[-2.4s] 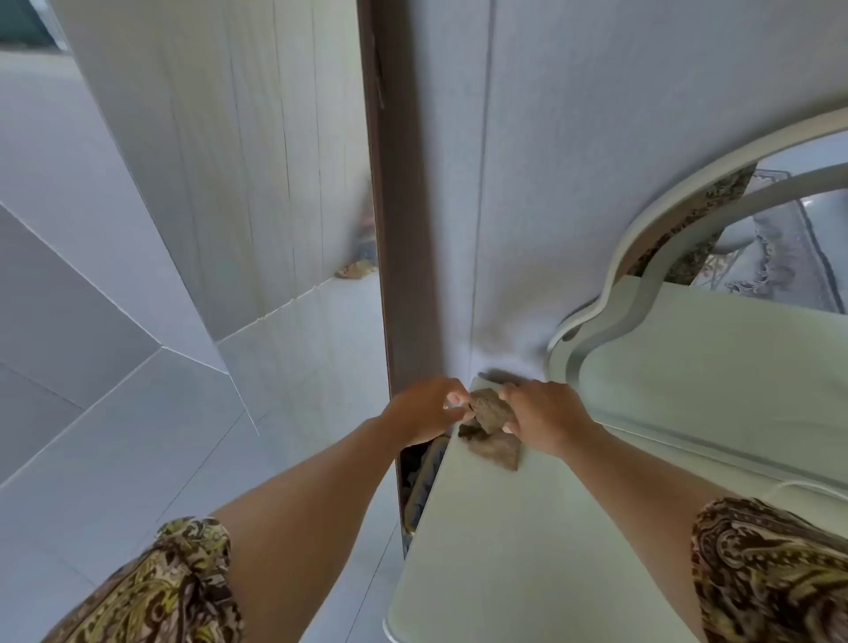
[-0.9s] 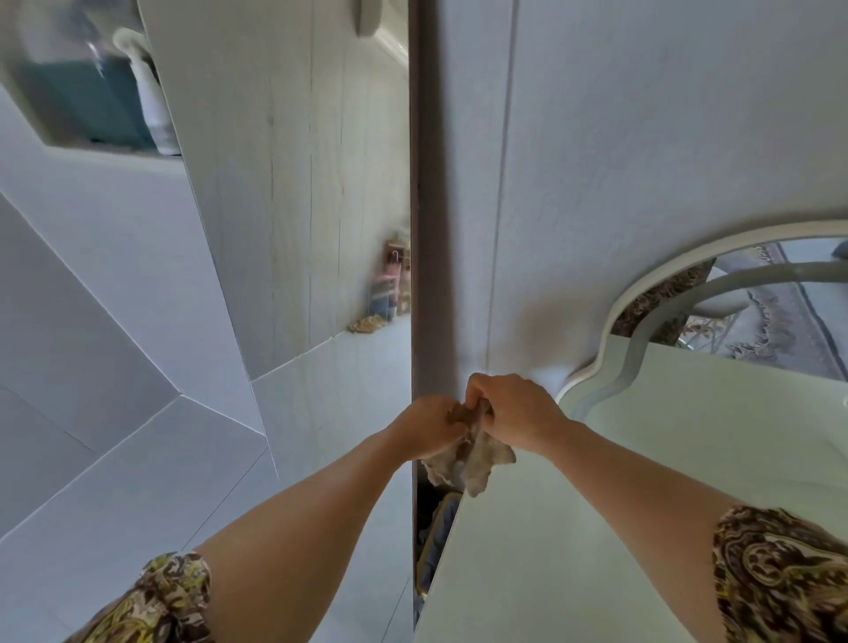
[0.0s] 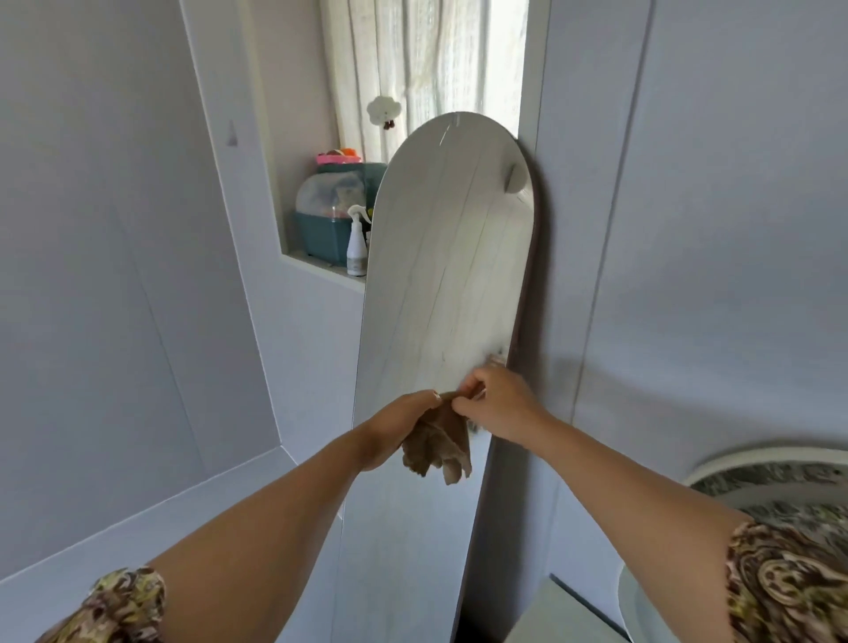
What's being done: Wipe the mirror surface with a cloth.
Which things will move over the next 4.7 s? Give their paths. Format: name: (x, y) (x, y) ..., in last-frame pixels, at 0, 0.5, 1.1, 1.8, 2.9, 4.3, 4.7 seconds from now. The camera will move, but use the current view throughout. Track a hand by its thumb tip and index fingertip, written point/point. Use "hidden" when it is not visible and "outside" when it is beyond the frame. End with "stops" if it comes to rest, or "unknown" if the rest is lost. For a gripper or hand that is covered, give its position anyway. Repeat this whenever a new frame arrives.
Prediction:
brown cloth: (439, 440) (425, 305) (395, 178) (494, 175) (472, 148) (448, 217) (515, 269)
left hand: (439, 391)/(454, 419) (423, 275)/(423, 276) (390, 169)/(376, 158) (485, 191)/(494, 153) (465, 162)/(462, 132) (440, 231)/(438, 205) (507, 271)/(519, 249)
right hand: (453, 399)/(455, 396) (461, 277)/(463, 261) (496, 242)/(484, 220) (519, 237)/(508, 222) (537, 230)/(552, 194) (530, 273)/(552, 205) (514, 306)/(528, 258)

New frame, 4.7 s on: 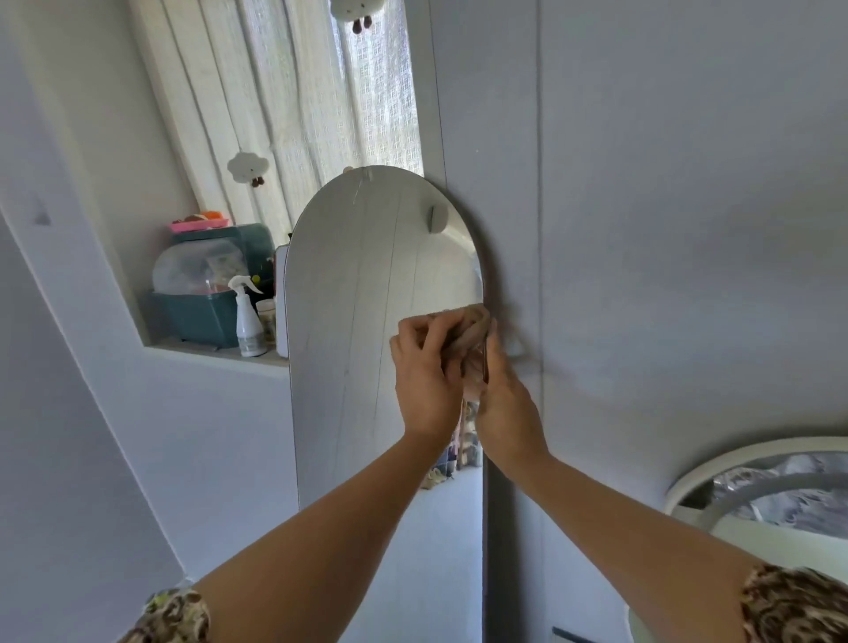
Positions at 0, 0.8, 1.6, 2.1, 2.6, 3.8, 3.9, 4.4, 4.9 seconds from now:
brown cloth: (465, 334) (309, 348) (449, 379) (424, 437) (307, 373) (400, 481) (378, 473) (314, 463) (396, 530)
left hand: (457, 339)/(465, 312) (302, 357)/(297, 343) (441, 386)/(444, 361) (410, 442)/(422, 423) (294, 379)/(294, 364) (388, 488)/(392, 469) (365, 480)/(370, 464) (306, 466)/(304, 448) (391, 534)/(390, 518)
right hand: (473, 375)/(476, 321) (474, 407)/(492, 341) (473, 406)/(491, 345) (448, 458)/(492, 404) (462, 460)/(497, 409) (465, 533)/(496, 462) (465, 534)/(497, 464) (463, 531)/(496, 467) (475, 569)/(495, 491)

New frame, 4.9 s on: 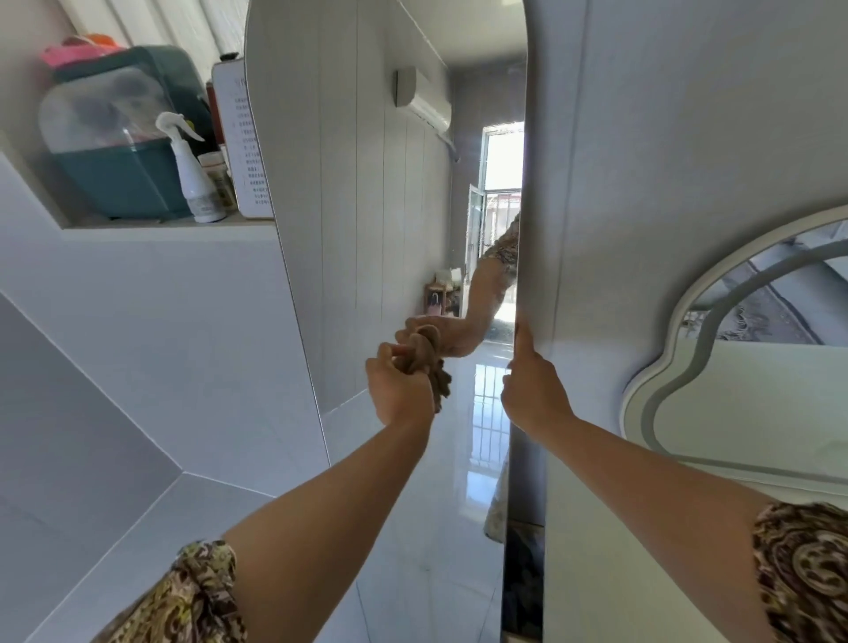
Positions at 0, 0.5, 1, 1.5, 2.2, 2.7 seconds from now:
brown cloth: (421, 362) (477, 386) (349, 382) (353, 397) (494, 453) (395, 463)
left hand: (416, 367)/(415, 351) (475, 380)/(465, 375) (324, 385)/(333, 376) (329, 398)/(341, 399) (492, 459)/(489, 461) (374, 469)/(385, 464)
right hand: (508, 381)/(523, 310) (483, 385)/(516, 335) (490, 403)/(516, 355) (499, 407)/(522, 346) (494, 450)/(497, 429) (486, 500)/(513, 443)

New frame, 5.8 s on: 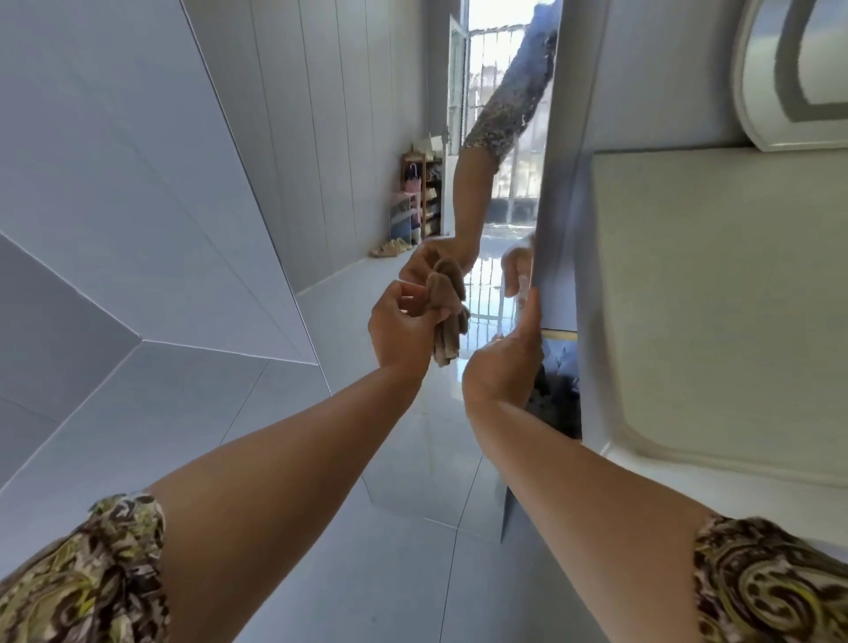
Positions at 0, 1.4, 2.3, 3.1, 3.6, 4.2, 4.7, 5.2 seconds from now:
brown cloth: (444, 310) (462, 418) (405, 385) (395, 402) (407, 419) (421, 390) (450, 461) (435, 446)
left hand: (444, 294)/(428, 295) (458, 417)/(468, 412) (395, 391)/(404, 378) (384, 407)/(382, 394) (397, 432)/(401, 419) (408, 396)/(415, 385) (443, 470)/(451, 459) (429, 458)/(431, 445)
right hand: (501, 338)/(538, 282) (523, 359)/(524, 331) (516, 356)/(516, 337) (517, 352)/(516, 333) (513, 372)/(519, 350) (497, 421)/(508, 407) (494, 441)/(510, 421) (492, 445)/(516, 429)

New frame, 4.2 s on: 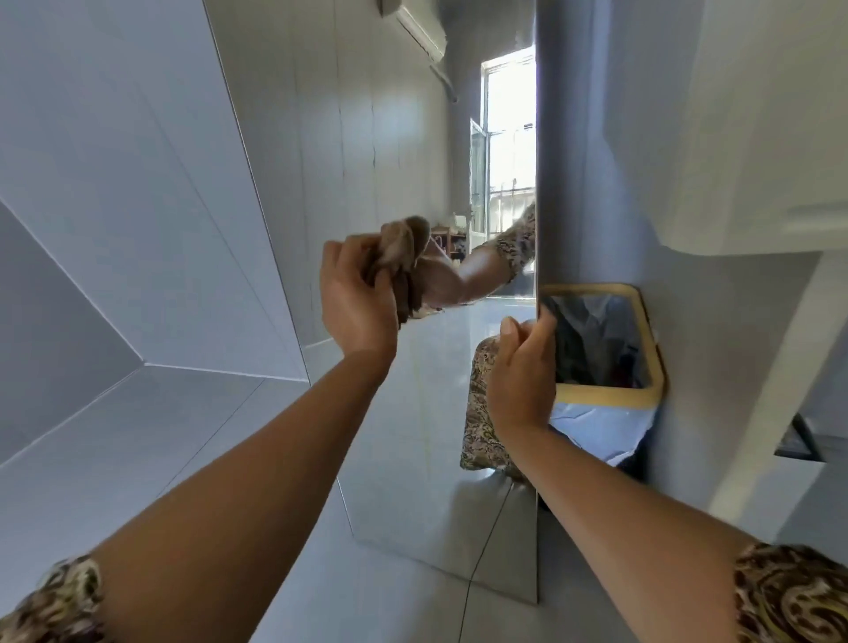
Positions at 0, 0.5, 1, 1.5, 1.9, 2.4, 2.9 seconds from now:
brown cloth: (398, 260) (447, 417) (426, 388) (435, 386) (490, 461) (433, 431) (400, 429)
left hand: (379, 270)/(387, 249) (438, 433)/(448, 411) (417, 410)/(418, 384) (431, 395)/(422, 380) (477, 472)/(491, 457) (421, 448)/(429, 433) (384, 437)/(386, 436)
right hand: (511, 317)/(528, 308) (509, 364)/(533, 343) (507, 371)/(542, 348) (524, 394)/(529, 388) (544, 408)/(532, 402) (507, 413)/(528, 417) (508, 424)/(532, 428)

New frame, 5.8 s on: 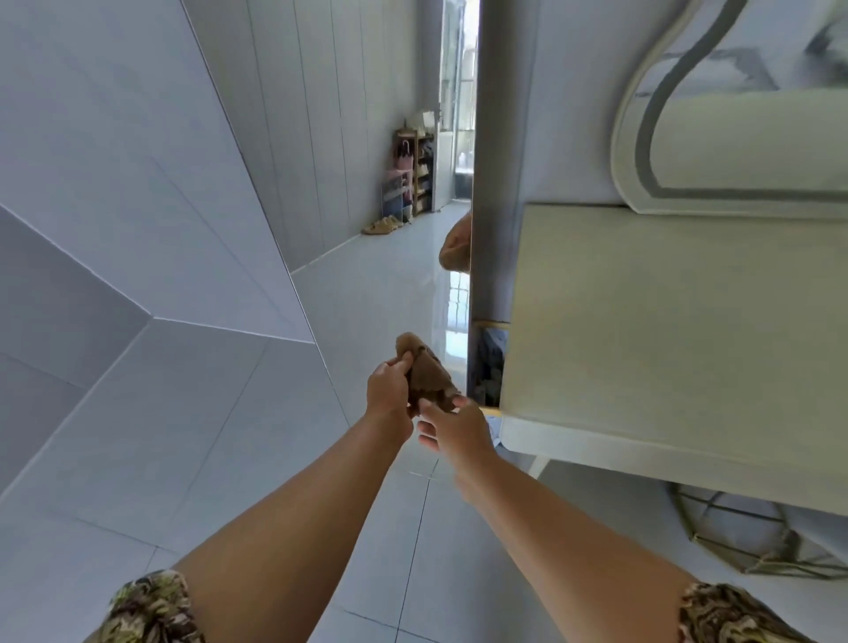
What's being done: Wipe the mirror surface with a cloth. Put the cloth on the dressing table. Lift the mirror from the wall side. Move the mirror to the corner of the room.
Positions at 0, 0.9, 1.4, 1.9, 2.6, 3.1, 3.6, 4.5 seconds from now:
brown cloth: (427, 374) (598, 187) (653, 154) (653, 154) (653, 154) (653, 154) hidden hidden
tall arched mirror with wooden back: (378, 212) (378, 212) (378, 212) outside outside outside outside outside
left hand: (409, 356)/(415, 359) (552, 194)/(558, 200) (524, 75)/(527, 96) outside outside outside outside outside
right hand: (423, 401)/(425, 402) (604, 210)/(630, 203) (582, 52)/(585, 67) outside outside outside unknown

